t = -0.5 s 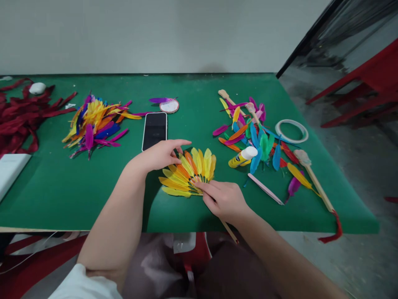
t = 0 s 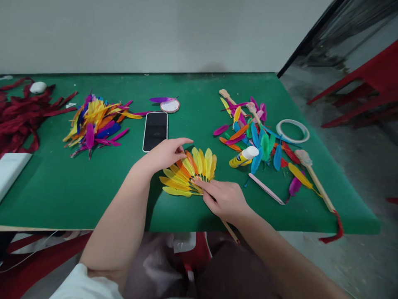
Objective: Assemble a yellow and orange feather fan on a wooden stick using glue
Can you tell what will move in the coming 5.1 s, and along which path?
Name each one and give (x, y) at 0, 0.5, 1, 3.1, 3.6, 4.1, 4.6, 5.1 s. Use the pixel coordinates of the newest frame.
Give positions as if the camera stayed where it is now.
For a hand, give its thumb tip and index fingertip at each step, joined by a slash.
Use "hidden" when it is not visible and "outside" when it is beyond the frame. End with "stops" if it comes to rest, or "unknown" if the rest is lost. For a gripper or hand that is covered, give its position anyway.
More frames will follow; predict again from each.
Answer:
yellow and orange feather fan on a wooden stick: (194, 175) (194, 175) (194, 175) (205, 171) (208, 165) (205, 165) (203, 167) (203, 169)
right hand: (205, 189)/(195, 182) (205, 189)/(195, 182) (204, 188)/(195, 181) (208, 249)/(206, 248) (223, 231)/(224, 240) (212, 222)/(217, 233) (205, 221)/(214, 231) (241, 216)/(238, 210)

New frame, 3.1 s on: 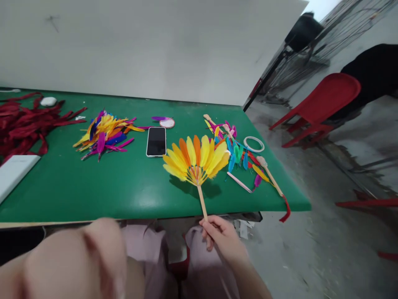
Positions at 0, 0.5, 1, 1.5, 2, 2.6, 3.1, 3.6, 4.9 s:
yellow glue stick: (223, 159) (223, 159) (223, 159) (223, 159) (223, 159) (222, 159) (231, 158) (243, 161) (242, 162)
round red-rimmed container of gems: (167, 123) (167, 123) (167, 123) (167, 123) (167, 123) (167, 123) (167, 123) (172, 124) (179, 124)
right hand: (202, 220)/(200, 225) (212, 205)/(213, 217) (204, 202)/(207, 214) (198, 204)/(205, 214) (222, 192)/(221, 193) (216, 158)/(220, 156) (230, 156)/(226, 154) (243, 157)/(239, 156) (243, 157)/(237, 158)

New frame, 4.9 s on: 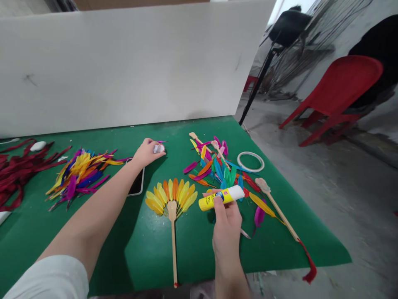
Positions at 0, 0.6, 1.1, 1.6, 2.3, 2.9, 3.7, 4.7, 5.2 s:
yellow glue stick: (221, 198) (221, 197) (241, 200) (260, 204) (221, 207) (186, 192) (169, 205) (167, 210) (166, 210)
round red-rimmed container of gems: (159, 149) (171, 163) (151, 203) (133, 234) (135, 226) (136, 222) (125, 226) (131, 224) (131, 224)
left hand: (164, 154)/(160, 146) (177, 170)/(176, 159) (157, 211)/(158, 191) (137, 242)/(142, 214) (144, 234)/(146, 204) (146, 236)/(152, 202) (137, 227)/(140, 204) (136, 208)/(142, 206) (138, 208)/(142, 207)
right hand: (216, 195)/(215, 192) (216, 194)/(215, 191) (233, 192)/(232, 188) (254, 191)/(255, 184) (220, 190)/(223, 188) (189, 180)/(196, 177) (173, 197)/(180, 195) (171, 204)/(178, 202) (170, 204)/(177, 203)

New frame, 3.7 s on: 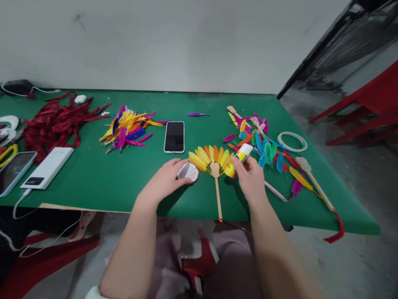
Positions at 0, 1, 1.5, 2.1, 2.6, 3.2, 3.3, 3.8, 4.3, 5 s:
yellow glue stick: (238, 159) (235, 163) (234, 163) (234, 163) (253, 159) (261, 166) (261, 171) (266, 173) (258, 175) (260, 175)
left hand: (190, 179)/(190, 162) (185, 165)/(188, 165) (186, 165)/(187, 166) (187, 162)/(187, 165) (193, 163)/(192, 166) (217, 158)/(213, 154) (222, 159)/(218, 156) (229, 166)/(232, 161) (227, 166)/(230, 163) (231, 170)/(240, 164)
right hand: (230, 158)/(231, 159) (227, 164)/(229, 164) (226, 163)/(228, 165) (226, 164)/(228, 165) (245, 157)/(245, 155) (265, 168)/(261, 163) (271, 171)/(263, 164) (299, 171)/(265, 169) (289, 171)/(261, 172) (290, 170)/(257, 171)

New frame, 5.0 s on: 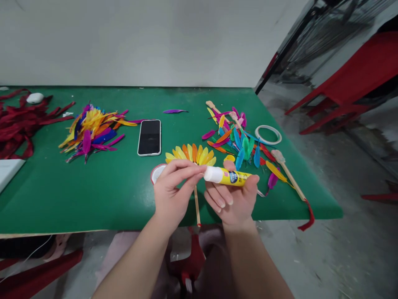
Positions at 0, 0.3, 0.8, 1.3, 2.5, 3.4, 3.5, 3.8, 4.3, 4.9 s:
yellow glue stick: (229, 177) (232, 175) (230, 174) (230, 174) (230, 174) (210, 176) (208, 175) (186, 170) (183, 176) (203, 189)
pink tweezers: (260, 194) (260, 194) (260, 194) (260, 194) (260, 194) (260, 194) (260, 194) (260, 194) (267, 184) hidden
left hand: (200, 173)/(207, 166) (199, 179)/(215, 165) (196, 178)/(210, 167) (196, 177)/(208, 169) (198, 177)/(212, 167) (215, 182)/(214, 166) (213, 182)/(212, 167) (191, 174)/(190, 162) (191, 181)/(192, 171) (213, 199)/(213, 178)
right hand: (257, 171)/(227, 172) (260, 169)/(234, 169) (258, 167)/(233, 170) (257, 167)/(232, 170) (254, 168)/(235, 169) (224, 166)/(201, 177) (223, 169)/(194, 181) (241, 184)/(236, 179) (258, 178)/(255, 179) (270, 182)/(265, 171)

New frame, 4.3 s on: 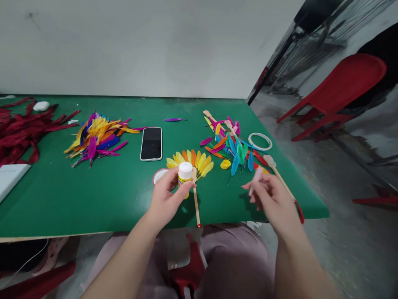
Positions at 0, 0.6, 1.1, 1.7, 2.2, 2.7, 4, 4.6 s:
yellow glue stick: (185, 177) (203, 187) (211, 187) (211, 188) stops
pink tweezers: (256, 181) (247, 151) (255, 151) (266, 161) (261, 160) stops
left hand: (192, 180)/(193, 173) (212, 195)/(212, 177) (218, 196)/(219, 177) (219, 198)/(219, 178) (221, 199)/(218, 179) stops
right hand: (251, 178)/(249, 180) (256, 178)/(252, 169) (276, 171)/(265, 180) (271, 188)/(263, 177) (255, 184)/(253, 176) stops

